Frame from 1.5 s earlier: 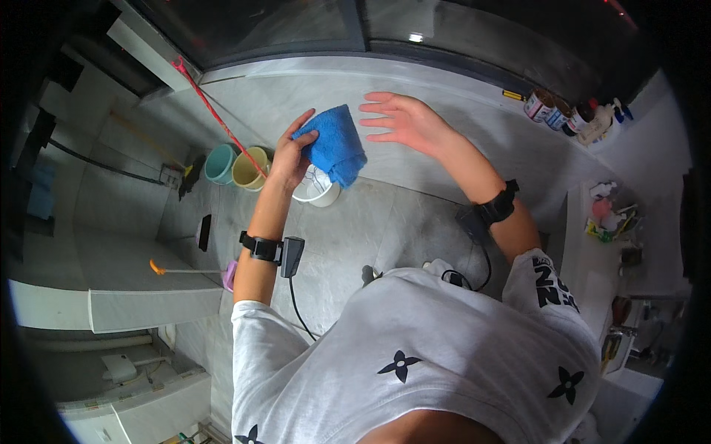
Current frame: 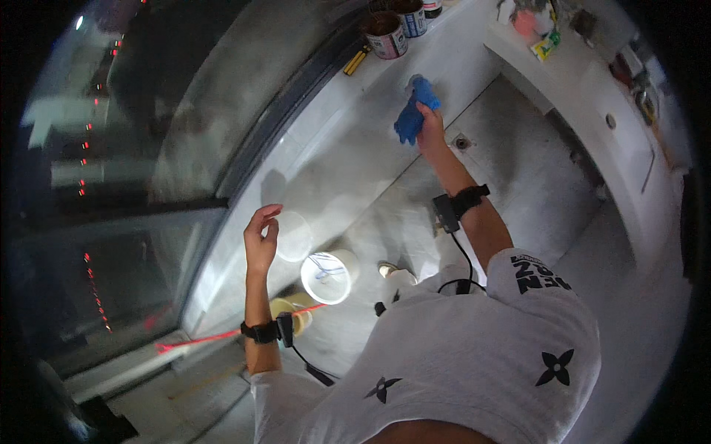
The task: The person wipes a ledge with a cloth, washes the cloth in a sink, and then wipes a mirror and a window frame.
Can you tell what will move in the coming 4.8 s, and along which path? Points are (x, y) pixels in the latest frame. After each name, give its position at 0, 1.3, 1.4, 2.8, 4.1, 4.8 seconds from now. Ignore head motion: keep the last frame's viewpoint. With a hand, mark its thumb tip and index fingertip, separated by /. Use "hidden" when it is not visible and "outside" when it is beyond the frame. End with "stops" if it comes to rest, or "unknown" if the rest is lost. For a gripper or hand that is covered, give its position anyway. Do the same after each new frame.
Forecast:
blue cloth: (414, 111) (439, 66) (452, 57) (445, 90) (380, 147) (343, 189)
left hand: (274, 223)/(279, 208) (252, 215)/(253, 221) (245, 221)/(245, 227) (249, 202)/(246, 200) (251, 233)/(249, 230) (296, 201)/(293, 201)
right hand: (415, 105)/(412, 101) (439, 60)/(454, 59) (452, 50)/(464, 49) (447, 88)/(456, 85) (368, 147)/(378, 146) (361, 208)/(353, 189)

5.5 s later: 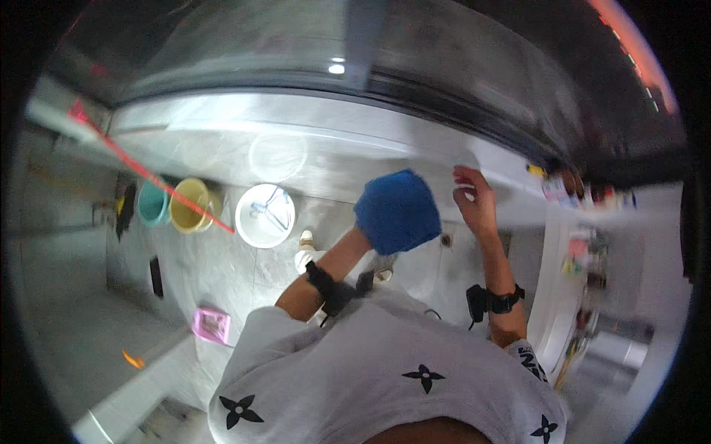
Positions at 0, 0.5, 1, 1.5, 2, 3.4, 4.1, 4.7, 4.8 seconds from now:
blue cloth: (398, 211) (301, 145) (165, 148) (252, 129) (279, 143) (336, 164) (293, 175) (284, 185) (282, 182)
left hand: (419, 214)/(420, 192) (267, 144)/(250, 152) (147, 149)/(142, 160) (233, 129)/(213, 135) (258, 146)/(251, 147) (311, 165)/(304, 173) (277, 173)/(264, 178) (236, 191)/(261, 165) (233, 189)/(262, 164)
right hand: (459, 186)/(456, 162) (339, 139)/(317, 129) (265, 134)/(246, 109) (250, 133)/(229, 104) (257, 130)/(232, 108) (261, 130)/(225, 108) (268, 144)/(236, 117) (304, 157)/(292, 131) (309, 163)/(297, 150)

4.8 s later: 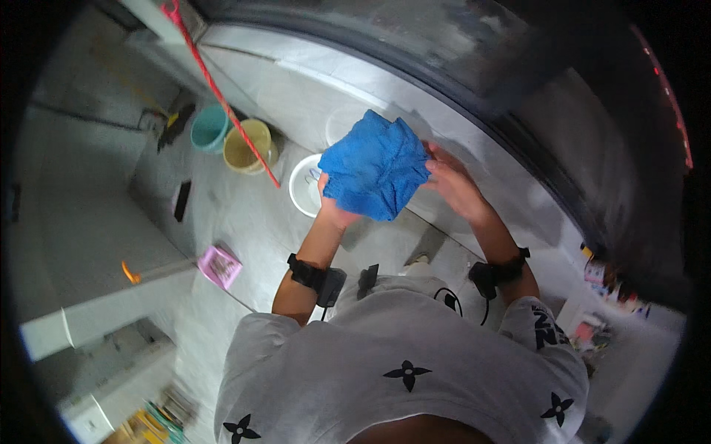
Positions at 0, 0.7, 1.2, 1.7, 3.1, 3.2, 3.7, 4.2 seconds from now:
blue cloth: (374, 165) (349, 172) (405, 217) (465, 193) (371, 175) (381, 176) (414, 240) (409, 244)
left hand: (337, 152)/(373, 142) (336, 131)/(381, 135) (400, 163)/(406, 162) (414, 147)/(431, 151) (442, 150)/(493, 154) (441, 149)/(491, 153) (431, 137)/(479, 134) (454, 158)/(491, 145)
right hand: (428, 165)/(418, 146) (368, 208)/(367, 184) (418, 231)/(421, 219) (457, 179)/(468, 202) (407, 193)/(399, 185) (420, 202)/(412, 193) (380, 218)/(376, 219) (409, 236)/(413, 240)

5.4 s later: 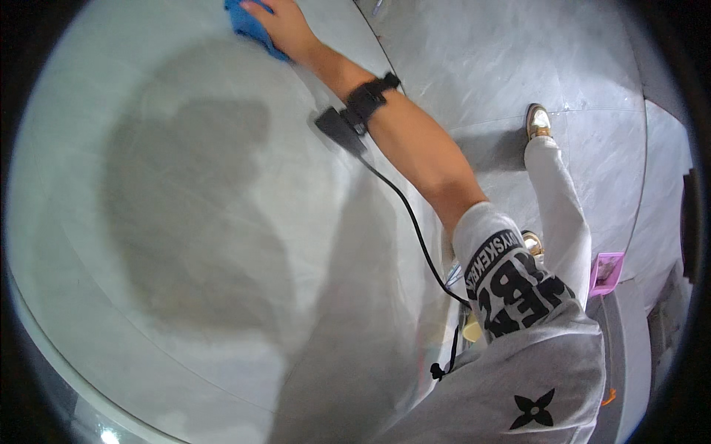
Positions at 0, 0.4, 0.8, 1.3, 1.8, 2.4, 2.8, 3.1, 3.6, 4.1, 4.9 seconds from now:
blue cloth: (256, 22) (394, 277) (316, 91) (478, 311) hidden hidden hidden hidden hidden hidden hidden
left hand: (310, 429)/(259, 430) (312, 416)/(262, 418) (312, 411)/(263, 412) (315, 407)/(268, 408) unknown
right hand: (250, 4)/(255, 1) (391, 282)/(398, 257) (316, 89)/(326, 74) (439, 268)/(436, 282) unknown

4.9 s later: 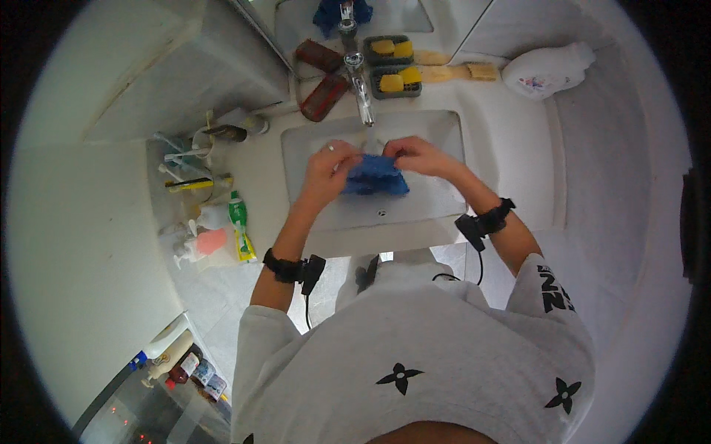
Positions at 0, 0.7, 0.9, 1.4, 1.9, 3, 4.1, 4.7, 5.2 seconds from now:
blue cloth: (373, 175) (382, 159) (375, 138) (375, 158) (400, 137) (370, 174) (332, 187) (373, 177) (365, 157)
left hand: (357, 160)/(360, 154) (324, 151)/(320, 147) (308, 126)/(304, 121) (373, 168)/(371, 157) (372, 162)/(367, 145) (361, 194)/(354, 175) (346, 178)/(329, 165) (401, 198)/(414, 187) (338, 145)/(352, 140)
right hand: (398, 167)/(394, 162) (429, 145)/(428, 135) (437, 113)/(436, 103) (378, 168)/(376, 157) (433, 109)/(424, 105) (380, 139)/(366, 143) (359, 65)/(357, 55) (377, 158)/(359, 156) (364, 153)/(366, 138)

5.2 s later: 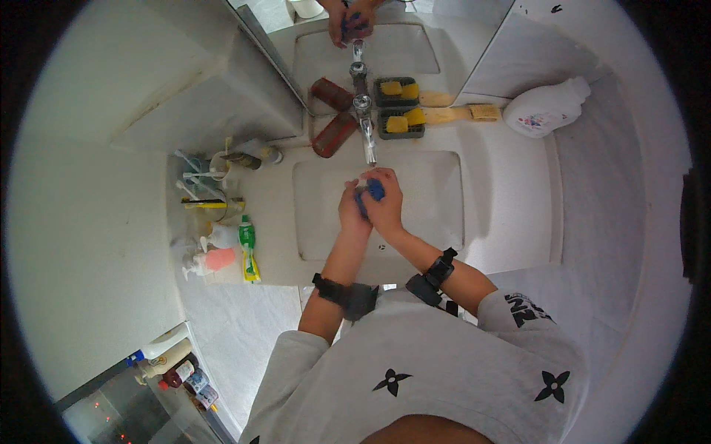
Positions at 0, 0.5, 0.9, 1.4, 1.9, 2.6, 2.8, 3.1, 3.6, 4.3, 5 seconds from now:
blue cloth: (370, 193) (348, 237) (383, 227) (427, 215) (460, 254) (560, 279) (564, 296) (572, 224) (682, 257) hidden hidden
left hand: (346, 181)/(359, 177) (386, 213)/(394, 217) (374, 229)/(370, 229) (413, 227)/(424, 204) (459, 262)/(466, 244) (466, 224)/(471, 221) (456, 213)/(460, 214) (454, 206)/(457, 208) (462, 207)/(465, 209) (459, 205)/(462, 205) (453, 205)/(455, 206)
right hand: (368, 190)/(370, 176) (353, 253)/(351, 250) (357, 253)/(353, 247) (435, 215)/(456, 207) (470, 251)/(462, 242) (550, 285)/(559, 273) (552, 295)/(555, 283) (559, 232)/(559, 219) unknown

